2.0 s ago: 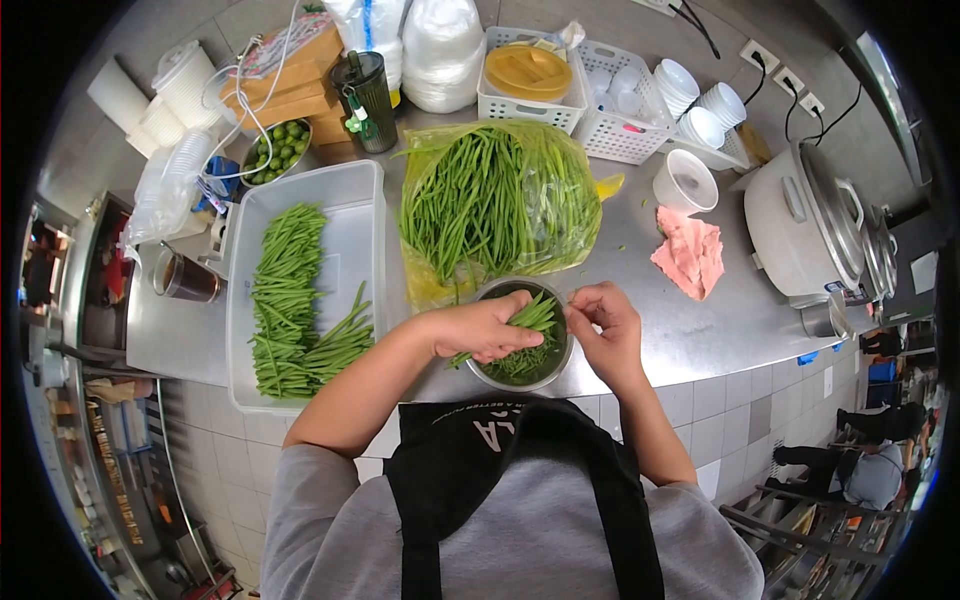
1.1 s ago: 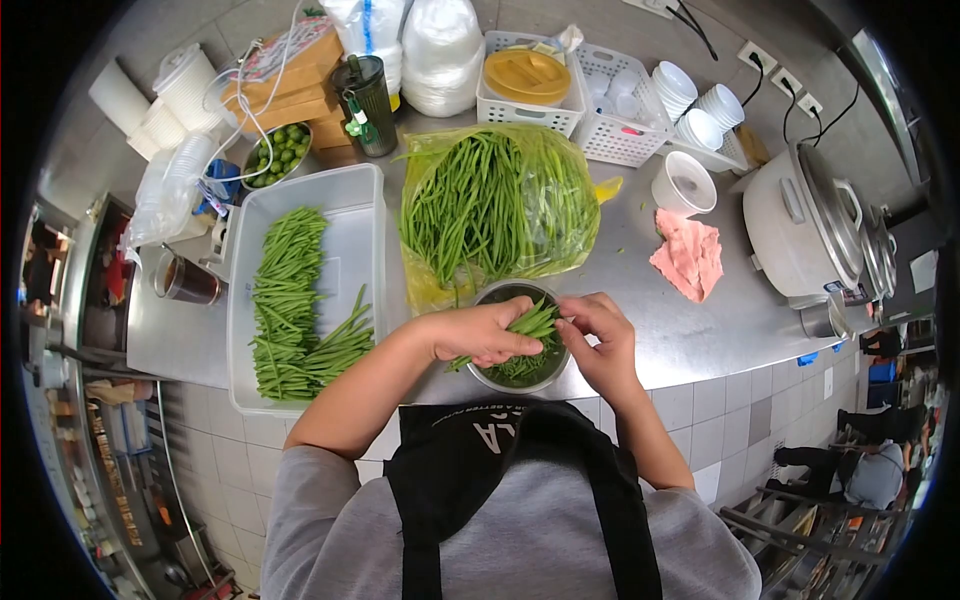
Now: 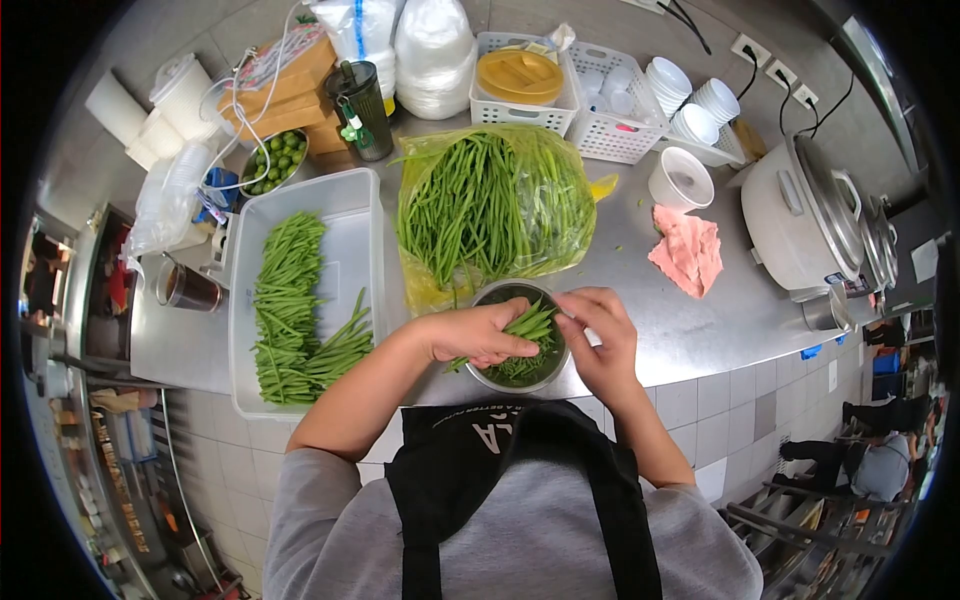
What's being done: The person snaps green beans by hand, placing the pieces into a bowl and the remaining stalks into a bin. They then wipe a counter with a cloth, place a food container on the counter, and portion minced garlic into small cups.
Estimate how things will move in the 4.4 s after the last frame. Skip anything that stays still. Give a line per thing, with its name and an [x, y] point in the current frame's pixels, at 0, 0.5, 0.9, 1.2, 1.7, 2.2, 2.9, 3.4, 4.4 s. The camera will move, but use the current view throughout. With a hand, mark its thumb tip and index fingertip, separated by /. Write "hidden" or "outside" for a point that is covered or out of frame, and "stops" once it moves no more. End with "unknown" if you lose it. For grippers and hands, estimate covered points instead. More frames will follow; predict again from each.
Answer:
bunch of green beans: [521, 325] [522, 324] [522, 325] [522, 321] [521, 313] [520, 310] [487, 288] [461, 270] [470, 267]
left hand: [541, 350]/[538, 331] [535, 350]/[524, 330] [530, 350]/[516, 319] [520, 340]/[514, 310] [503, 327]/[507, 295] [503, 304]/[502, 289] [503, 313]/[508, 284] [458, 223]/[466, 235] [465, 230]/[477, 234]
right hand: [560, 317]/[560, 302] [568, 307]/[565, 303] [556, 327]/[545, 313] [550, 328]/[542, 317] [559, 316]/[546, 303] [539, 321]/[541, 304] [528, 314]/[531, 310] [540, 323]/[533, 312] [523, 300]/[524, 291]

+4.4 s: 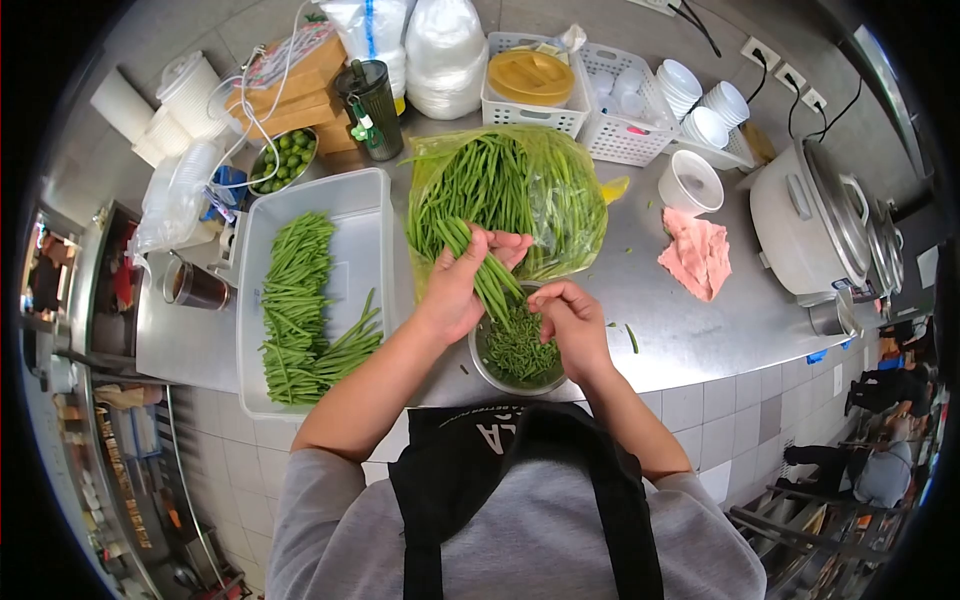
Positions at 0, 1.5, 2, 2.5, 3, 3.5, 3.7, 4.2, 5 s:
bunch of green beans: [483, 270] [495, 283] [477, 277] [489, 285] [494, 289] [494, 291] [491, 290] [495, 296] [499, 295]
left hand: [478, 233]/[490, 236] [502, 251]/[508, 256] [477, 233]/[481, 246] [495, 243]/[497, 250] [507, 256]/[506, 258] [509, 256]/[510, 257] [505, 254]/[508, 257] [515, 263]/[510, 272] [516, 261]/[510, 265]
right hand: [535, 303]/[536, 294] [547, 300]/[546, 295] [547, 326]/[553, 314] [538, 314]/[529, 311] [536, 325]/[536, 321] [531, 323]/[524, 327] [534, 320]/[523, 325] [531, 321]/[523, 320] [516, 333]/[511, 330]

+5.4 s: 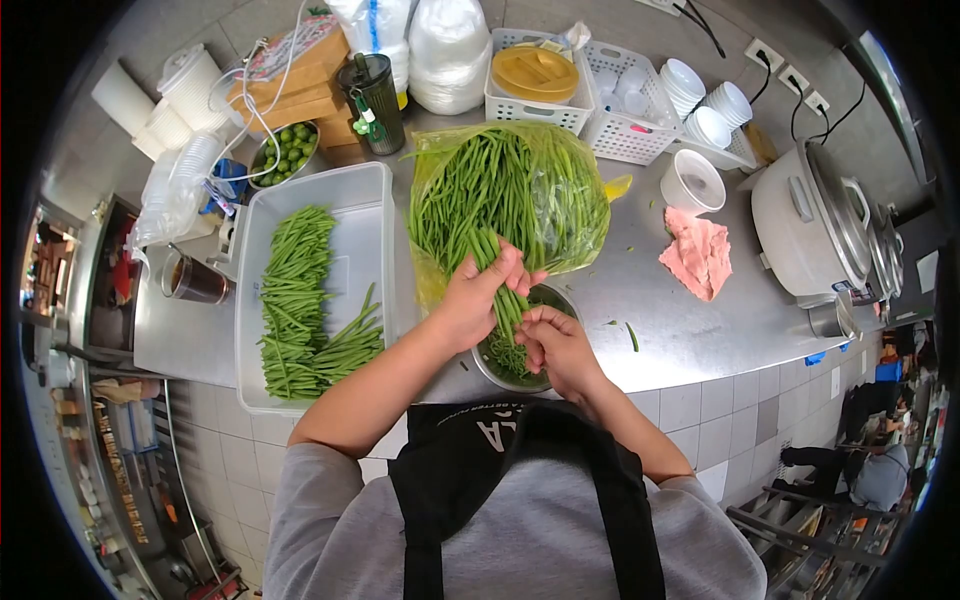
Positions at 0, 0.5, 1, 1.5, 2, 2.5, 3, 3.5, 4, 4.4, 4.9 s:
bunch of green beans: [499, 288] [486, 272] [486, 279] [485, 279] [498, 291] [489, 280] [503, 295] [489, 272] [495, 282] stops
left hand: [512, 247]/[509, 258] [490, 234]/[495, 248] [475, 225]/[489, 243] [476, 224]/[490, 240] [506, 246]/[516, 265] [471, 226]/[495, 245] [505, 247]/[514, 275] [489, 235]/[492, 247] [499, 243]/[504, 255] [506, 249]/[512, 272] [495, 244]/[501, 257]
right hand: [525, 323]/[522, 324] [510, 333]/[513, 322] [525, 326]/[524, 318] [507, 325]/[501, 327] [523, 320]/[531, 316] [510, 322]/[504, 321] [529, 324]/[533, 320] [509, 329]/[516, 315] [521, 317]/[523, 309] stops

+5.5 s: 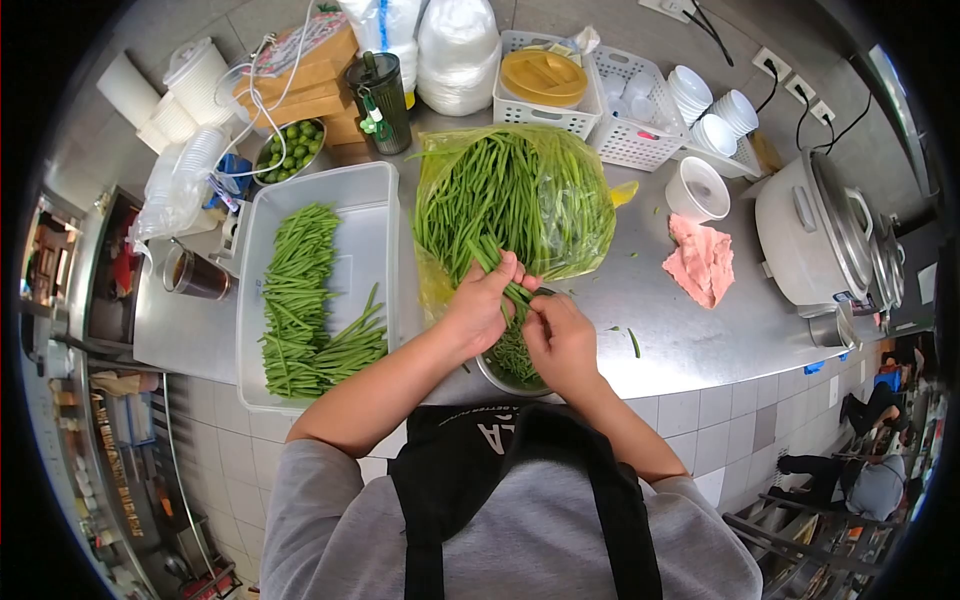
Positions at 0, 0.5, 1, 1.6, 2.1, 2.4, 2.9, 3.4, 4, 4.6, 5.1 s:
bunch of green beans: [506, 286] [496, 281] [466, 265] [366, 339] [368, 348] [368, 348] hidden hidden hidden hidden hidden
left hand: [509, 252]/[514, 266] [483, 230]/[492, 245] [449, 212]/[469, 221] [370, 344]/[371, 312] [374, 317]/[385, 314] [364, 326]/[383, 326] [345, 278]/[346, 269] [479, 243]/[450, 235] [459, 255]/[455, 247] [447, 254]/[434, 241] [461, 270]/[448, 256]
right hand: [531, 316]/[534, 308] [554, 323]/[548, 322] [554, 340]/[547, 327] [534, 362]/[530, 351] [535, 370]/[532, 362] [535, 369]/[531, 361] [512, 318]/[514, 315] [518, 360]/[520, 356] [554, 382]/[557, 376] [620, 372]/[622, 369] [572, 349]/[574, 345]

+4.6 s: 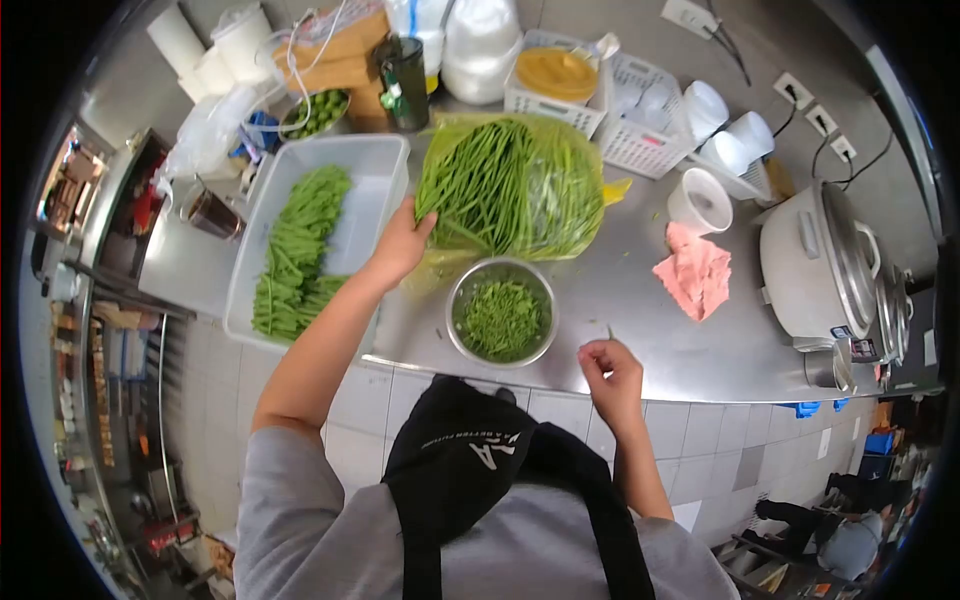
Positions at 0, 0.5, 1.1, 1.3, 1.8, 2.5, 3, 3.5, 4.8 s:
bunch of green beans: hidden hidden [440, 205] [441, 203] [458, 203] [490, 267] [502, 266] stops
left hand: [433, 217]/[425, 205] [449, 240]/[441, 226] [453, 197]/[447, 196] [449, 190]/[452, 194] [464, 196]/[474, 200] [505, 272]/[517, 287] [511, 270]/[516, 273] [507, 282]/[511, 275] [505, 273]/[505, 266]
right hand: [583, 355]/[586, 353] [536, 322]/[539, 318] [524, 335]/[528, 331] [522, 335]/[525, 331] [523, 325]/[524, 319] [522, 260]/[526, 250] [522, 277]/[519, 261] [523, 291]/[515, 272] [525, 315]/[528, 297]

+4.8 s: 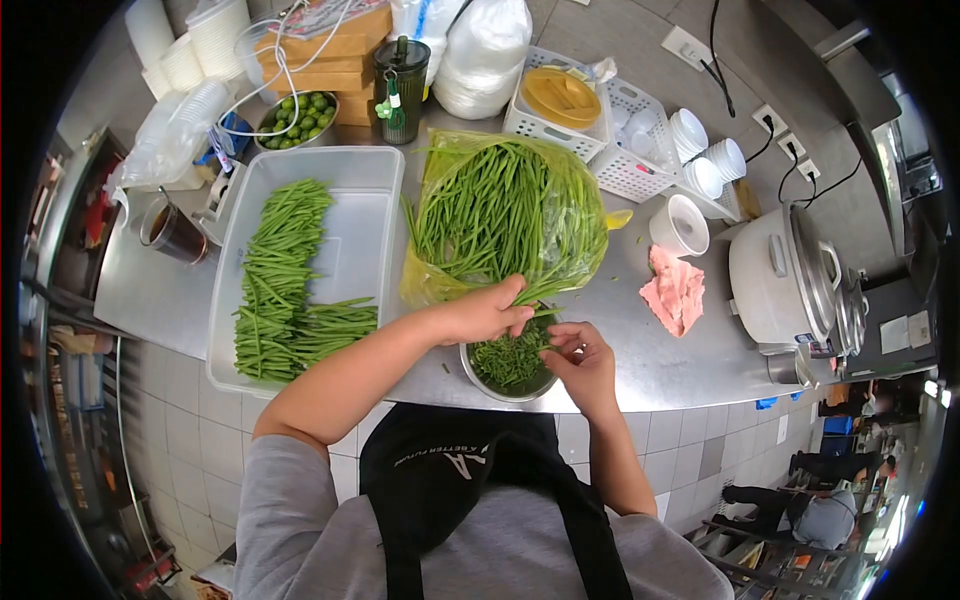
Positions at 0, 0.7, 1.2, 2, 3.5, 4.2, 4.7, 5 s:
bunch of green beans: [525, 301] [526, 301] [529, 304] [531, 314] hidden [536, 319] [534, 313] [534, 326]
right hand: [548, 352]/[552, 335] [586, 307]/[578, 304] [555, 323]/[557, 310] [562, 323]/[561, 316] [564, 334]/[560, 317] [570, 323]/[564, 316] [580, 326]/[571, 321] [559, 329]/[553, 322]

